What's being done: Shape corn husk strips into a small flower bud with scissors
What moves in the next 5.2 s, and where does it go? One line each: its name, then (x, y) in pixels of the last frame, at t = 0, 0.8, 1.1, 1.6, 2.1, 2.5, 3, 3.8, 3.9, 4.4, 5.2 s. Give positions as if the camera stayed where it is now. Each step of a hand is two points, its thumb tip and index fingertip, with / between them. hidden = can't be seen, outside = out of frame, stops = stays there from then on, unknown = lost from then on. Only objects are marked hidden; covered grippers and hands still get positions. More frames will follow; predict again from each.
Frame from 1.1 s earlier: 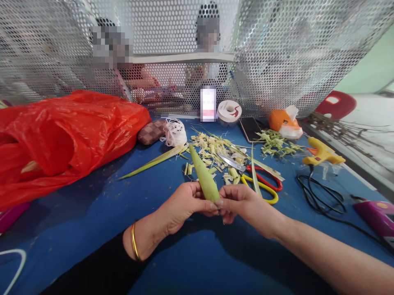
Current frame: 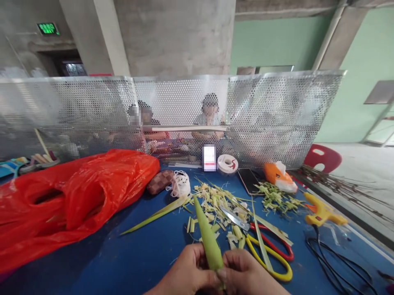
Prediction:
broad tapered green corn husk: (209, 238) (211, 240) (212, 241) (214, 246) (215, 249) (223, 248) (214, 264) (218, 268) (217, 267) (216, 263) (208, 273)
left hand: (230, 286)/(226, 268) (226, 272)/(227, 267) (229, 278)/(232, 272) (228, 266)/(229, 264) (231, 278)/(234, 278) (212, 236)/(204, 254) (190, 217)/(181, 247) (184, 211)/(172, 238) (183, 210)/(172, 236) (184, 212)/(173, 239) (191, 216)/(180, 245)
right hand: (216, 271)/(224, 278) (216, 259)/(223, 276) (222, 255)/(228, 282) (217, 256)/(224, 275) (218, 258)/(220, 275) (221, 247)/(228, 264) outside (217, 276)/(233, 294) (216, 276)/(232, 294) (215, 277)/(233, 292) outside

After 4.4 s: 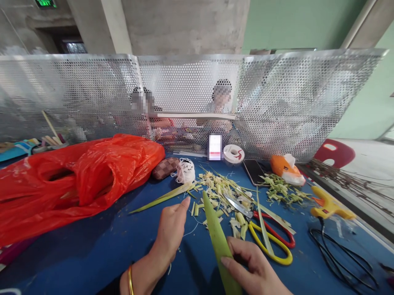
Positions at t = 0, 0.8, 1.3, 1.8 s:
broad tapered green corn husk: (220, 244) (212, 253) (226, 233) (221, 231)
left hand: (189, 197)/(178, 220) (196, 201)/(185, 226) (229, 243)/(226, 243) (228, 247)/(231, 243)
right hand: (219, 256)/(235, 270) (217, 273)/(237, 282) (226, 233)/(231, 251) (223, 238)/(227, 257)

